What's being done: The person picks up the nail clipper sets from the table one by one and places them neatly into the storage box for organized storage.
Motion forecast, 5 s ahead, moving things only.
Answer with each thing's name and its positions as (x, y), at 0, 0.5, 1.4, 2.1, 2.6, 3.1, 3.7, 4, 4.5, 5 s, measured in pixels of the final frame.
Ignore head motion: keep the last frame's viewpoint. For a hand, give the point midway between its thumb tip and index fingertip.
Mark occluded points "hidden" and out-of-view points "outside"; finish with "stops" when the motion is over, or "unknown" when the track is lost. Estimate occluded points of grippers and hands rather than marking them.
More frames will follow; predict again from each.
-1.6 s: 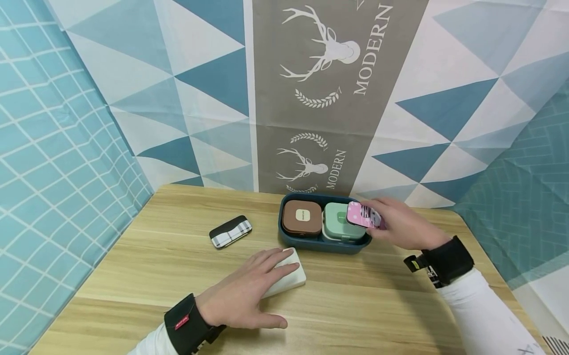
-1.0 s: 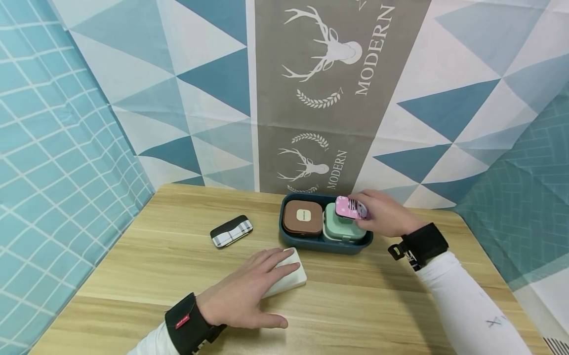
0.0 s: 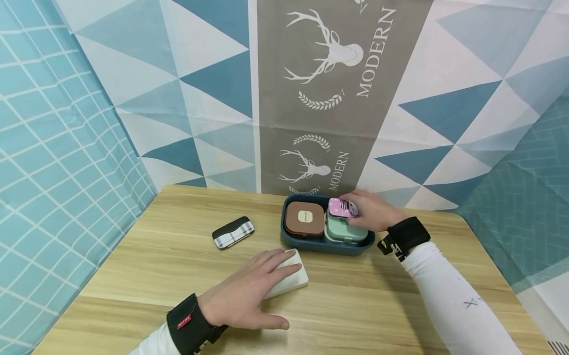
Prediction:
right hand: (340, 210) (339, 211) (338, 210) (339, 209) (340, 210) (342, 211) (348, 223) (352, 231) (356, 246) (358, 261)

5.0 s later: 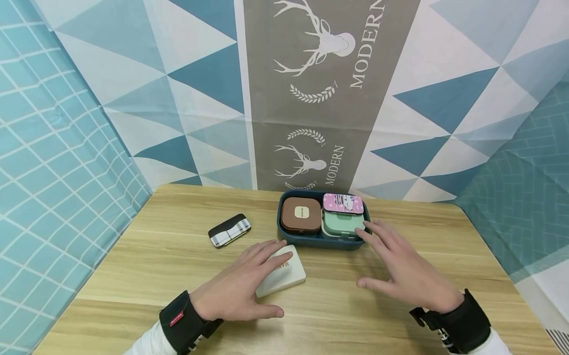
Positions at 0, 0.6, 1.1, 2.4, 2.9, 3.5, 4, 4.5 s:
right hand: (354, 257) (352, 266) stops

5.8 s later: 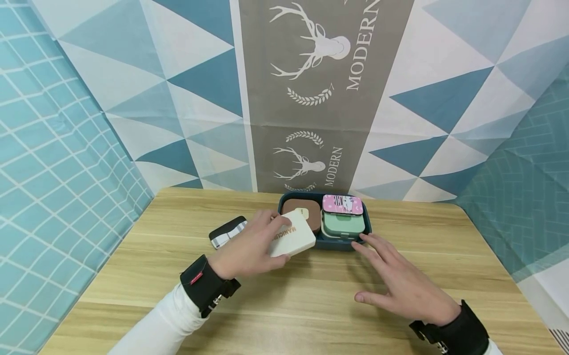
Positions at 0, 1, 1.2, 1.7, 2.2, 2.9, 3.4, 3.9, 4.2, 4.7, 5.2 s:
white manicure set case: (292, 234) (302, 200) (303, 200) (306, 200) (307, 201) (307, 203) (307, 203) (308, 203) (307, 203) (304, 207) (304, 207)
left hand: (284, 243) (294, 207) (297, 205) (301, 203) (305, 204) (306, 207) (308, 207) (307, 207) (307, 206) (308, 204) (309, 202)

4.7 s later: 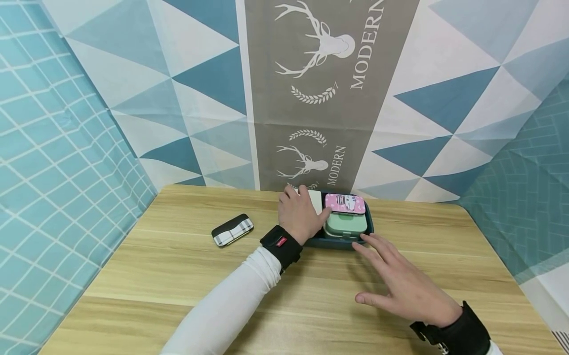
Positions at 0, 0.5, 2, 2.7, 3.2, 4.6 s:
left hand: (311, 202) (312, 200) (297, 213) (270, 225) (247, 227) (227, 227)

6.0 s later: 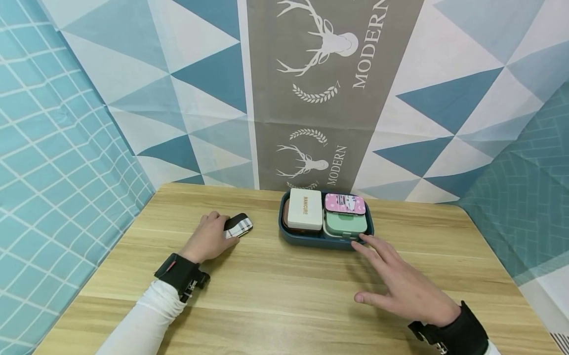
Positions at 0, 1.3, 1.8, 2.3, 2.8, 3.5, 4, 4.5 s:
black and plaid nail clipper case: (236, 227) (235, 224) (235, 223) (240, 219) (246, 212) (266, 202) (286, 199) (305, 197)
left hand: (227, 231) (226, 228) (226, 225) (230, 222) (236, 215) (253, 205) (273, 202) (290, 199)

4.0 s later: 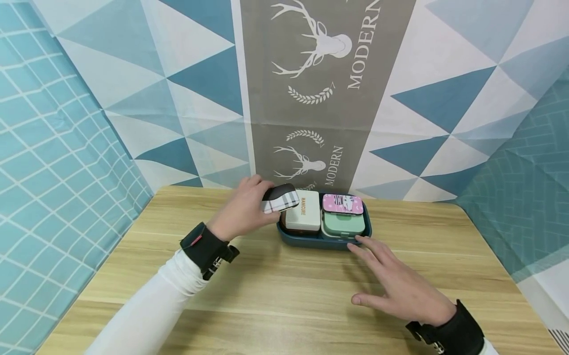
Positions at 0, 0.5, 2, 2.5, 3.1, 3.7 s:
black and plaid nail clipper case: (278, 199) (297, 197) (345, 206) (353, 214) (355, 221) (355, 223)
left hand: (271, 203) (287, 200) (335, 208) (345, 216) (347, 224) (346, 226)

